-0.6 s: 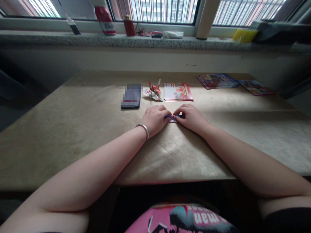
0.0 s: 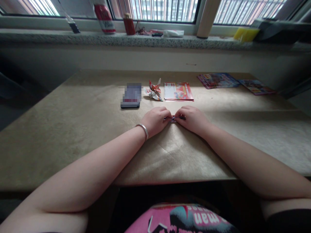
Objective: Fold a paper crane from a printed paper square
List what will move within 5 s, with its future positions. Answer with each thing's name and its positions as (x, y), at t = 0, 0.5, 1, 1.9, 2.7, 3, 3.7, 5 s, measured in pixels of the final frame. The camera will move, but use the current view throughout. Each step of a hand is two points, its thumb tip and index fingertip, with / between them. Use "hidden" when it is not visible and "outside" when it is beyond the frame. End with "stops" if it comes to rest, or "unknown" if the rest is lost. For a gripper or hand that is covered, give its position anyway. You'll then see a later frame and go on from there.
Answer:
left hand: (170, 119)/(170, 119) (170, 119)/(167, 120) (167, 119)/(165, 121) (164, 117)/(163, 118) (155, 115)/(152, 115) (165, 119)/(166, 113) (168, 118)/(168, 118) (167, 119)/(165, 121)
right hand: (176, 119)/(176, 119) (182, 120)/(181, 120) (190, 120)/(190, 121) (177, 118)/(177, 119) (181, 116)/(181, 117) (178, 116)/(176, 116) (175, 113)/(174, 116) (173, 119)/(173, 121)

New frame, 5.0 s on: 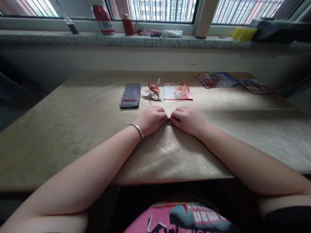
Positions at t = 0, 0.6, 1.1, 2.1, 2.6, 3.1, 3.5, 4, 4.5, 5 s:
left hand: (166, 118)/(164, 121) (166, 119)/(167, 119) (166, 121)/(168, 121) (164, 120)/(164, 119) (163, 118)/(162, 119) (167, 121)/(169, 119) (166, 121)/(169, 119) (167, 120)/(168, 120) (159, 122)/(166, 120) (159, 122)/(167, 122)
right hand: (172, 119)/(172, 120) (173, 116)/(174, 117) (174, 119)/(174, 120) (177, 117)/(176, 118) (178, 117)/(175, 118) (175, 118)/(174, 119) (184, 116)/(183, 117) (179, 116)/(175, 117) (179, 118)/(177, 119) (175, 120)/(172, 121)

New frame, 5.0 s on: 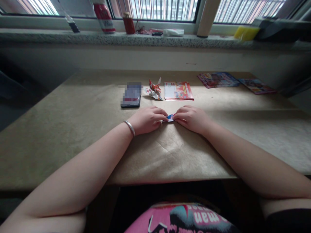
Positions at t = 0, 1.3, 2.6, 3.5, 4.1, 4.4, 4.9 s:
left hand: (160, 122)/(169, 122) (166, 122)/(172, 120) (168, 128)/(175, 125) (168, 120)/(171, 120) (167, 121)/(171, 123) (168, 122)/(171, 123) (168, 122)/(175, 126)
right hand: (176, 120)/(173, 120) (176, 118)/(172, 117) (178, 117)/(179, 118) (178, 117)/(174, 119) (179, 123)/(177, 124) stops

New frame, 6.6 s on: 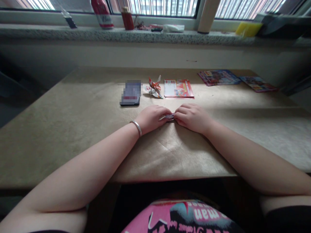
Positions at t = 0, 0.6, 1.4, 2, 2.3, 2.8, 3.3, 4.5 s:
blue printed origami paper: (170, 117) (172, 116) (172, 118) (174, 117) (177, 117) (179, 117) (174, 119) (172, 119)
left hand: (170, 119)/(171, 116) (168, 119)/(169, 115) (158, 122)/(170, 121) (167, 122)/(174, 122) (169, 123)/(173, 122) (170, 120)/(175, 120) (170, 120)/(172, 119) (168, 120)/(171, 120)
right hand: (176, 119)/(175, 119) (176, 117)/(172, 115) (176, 119)/(176, 121) (178, 120)/(176, 121) (187, 117)/(186, 120) (187, 115)/(182, 115) (180, 119)/(175, 122) (177, 120)/(175, 119)

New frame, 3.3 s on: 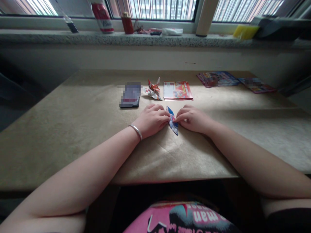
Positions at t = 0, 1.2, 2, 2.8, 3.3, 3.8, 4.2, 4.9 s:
left hand: (169, 122)/(170, 121) (167, 122)/(170, 122) (168, 123)/(169, 121) (170, 120)/(167, 120) (168, 121)/(167, 120) (168, 119)/(166, 120) (169, 118)/(165, 117) (171, 119)/(167, 121)
right hand: (179, 120)/(174, 123) (176, 121)/(173, 120) (175, 120)/(176, 121) (177, 120)/(175, 120) (175, 121)/(174, 121) (174, 116)/(177, 119) (174, 116)/(177, 118) (175, 116)/(177, 115)

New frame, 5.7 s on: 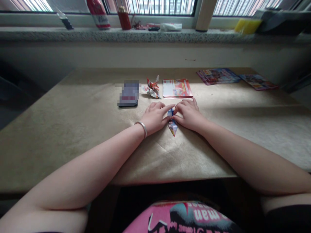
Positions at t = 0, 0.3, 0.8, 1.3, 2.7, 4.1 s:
blue printed origami paper: (173, 122) (172, 121) (171, 119) (173, 116) (172, 122) (172, 115)
left hand: (172, 117)/(173, 107) (170, 118)/(175, 109) (169, 117)/(166, 112) (166, 114)/(167, 117) (171, 125)/(167, 124) (169, 118)/(167, 119)
right hand: (172, 117)/(175, 114) (173, 116)/(175, 112) (173, 117)/(173, 117) (176, 114)/(173, 116) (175, 123)/(176, 122) (173, 116)/(178, 117)

